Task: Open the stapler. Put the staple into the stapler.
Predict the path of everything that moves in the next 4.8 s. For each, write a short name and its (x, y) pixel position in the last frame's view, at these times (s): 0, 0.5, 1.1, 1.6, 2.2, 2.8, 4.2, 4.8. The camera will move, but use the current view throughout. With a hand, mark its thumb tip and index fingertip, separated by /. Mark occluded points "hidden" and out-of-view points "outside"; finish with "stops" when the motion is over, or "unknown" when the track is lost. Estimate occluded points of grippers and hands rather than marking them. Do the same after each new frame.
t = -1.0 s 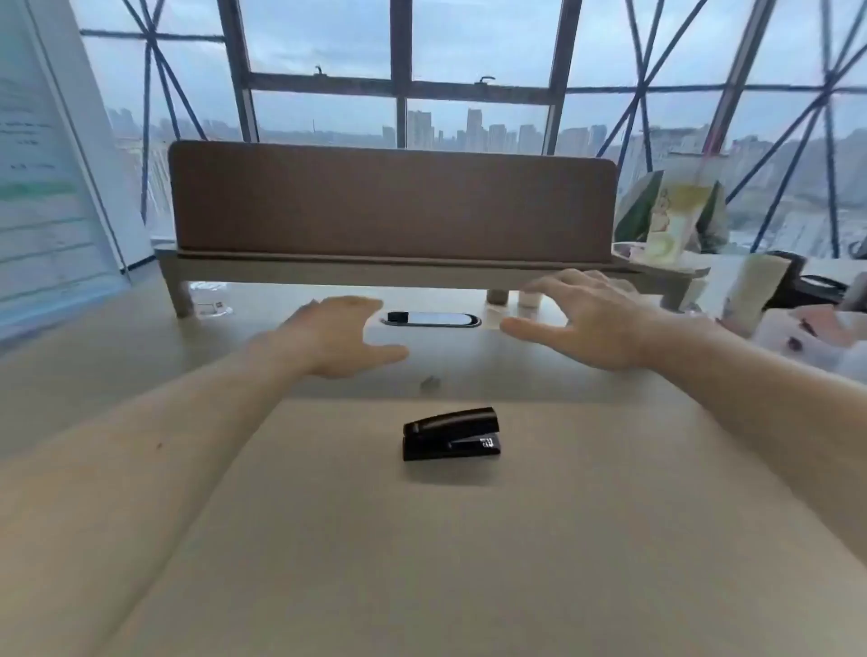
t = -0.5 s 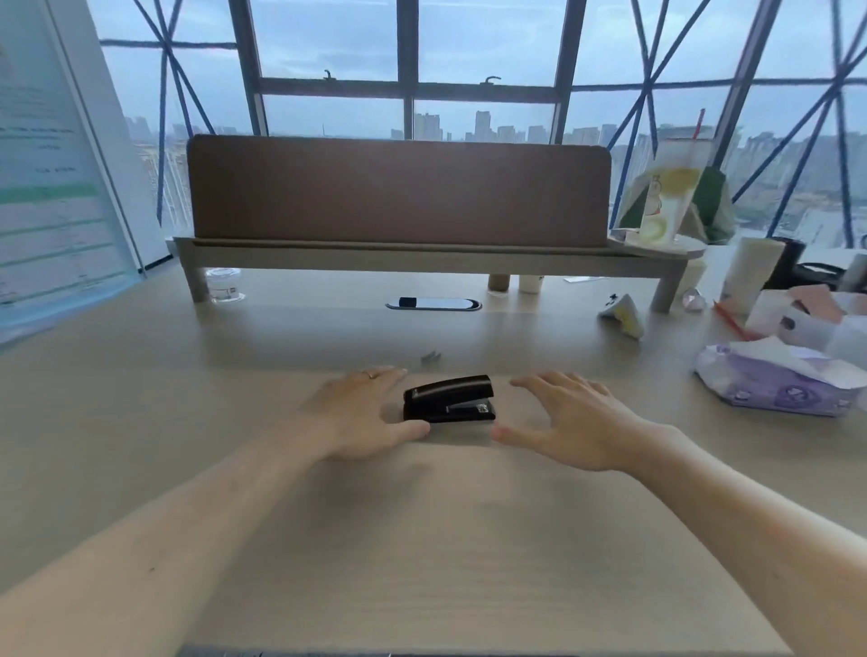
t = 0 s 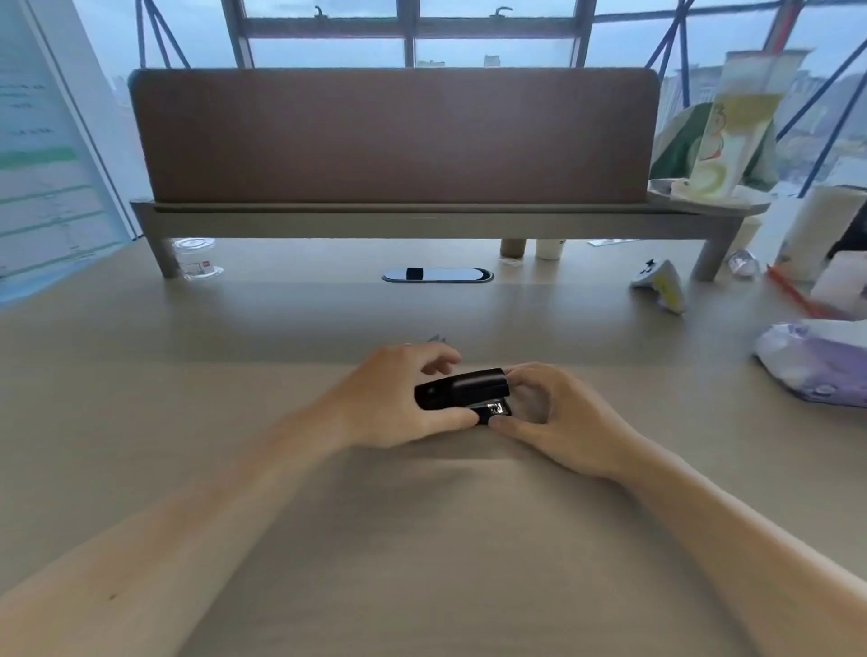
black stapler: (463, 396) (456, 396) (427, 405) (429, 406) (445, 407) (445, 407) (450, 412) (450, 413)
silver staple strip: (436, 340) (436, 340) (436, 340) (436, 340) (439, 341) (489, 369) (475, 391) (477, 394)
left hand: (474, 419)/(461, 366) (470, 347)/(474, 334) (322, 390)/(336, 362) (375, 413)/(381, 399) (436, 342)/(422, 327) (482, 375)/(490, 357) (460, 388)/(476, 382) (459, 388)/(477, 382)
right hand: (492, 423)/(489, 396) (490, 423)/(498, 406) (491, 420)/(495, 403) (493, 424)/(497, 405) (511, 376)/(504, 377) (514, 348)/(503, 356) (493, 406)/(490, 398) (497, 403)/(493, 401)

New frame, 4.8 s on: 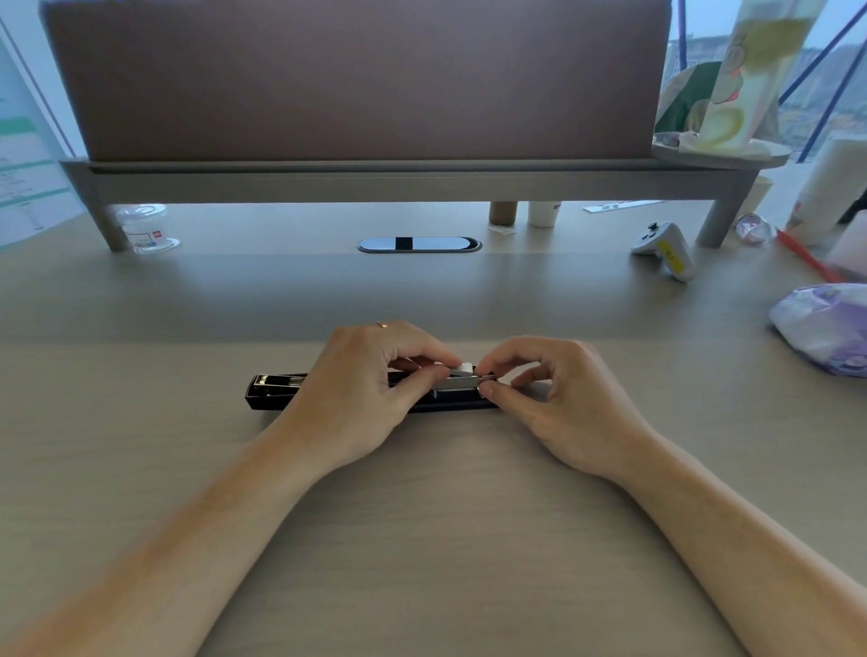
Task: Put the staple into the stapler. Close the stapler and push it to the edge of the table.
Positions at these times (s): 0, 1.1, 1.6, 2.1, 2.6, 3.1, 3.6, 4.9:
black stapler: (428, 397) (417, 389) (429, 389) (410, 386) (442, 386) (459, 388) (472, 386) (376, 256)
left hand: (439, 367)/(460, 359) (443, 384)/(439, 381) (416, 412)/(408, 359) (315, 374)/(334, 347) (465, 374)/(469, 348) (480, 311)/(439, 373) (489, 312)/(444, 376) (364, 271)/(347, 258)
right hand: (485, 384)/(480, 382) (486, 389)/(495, 376) (478, 405)/(492, 363) (478, 407)/(490, 362) (478, 407)/(491, 357) (477, 406)/(492, 348) (477, 408)/(489, 343) (436, 365)/(459, 300)

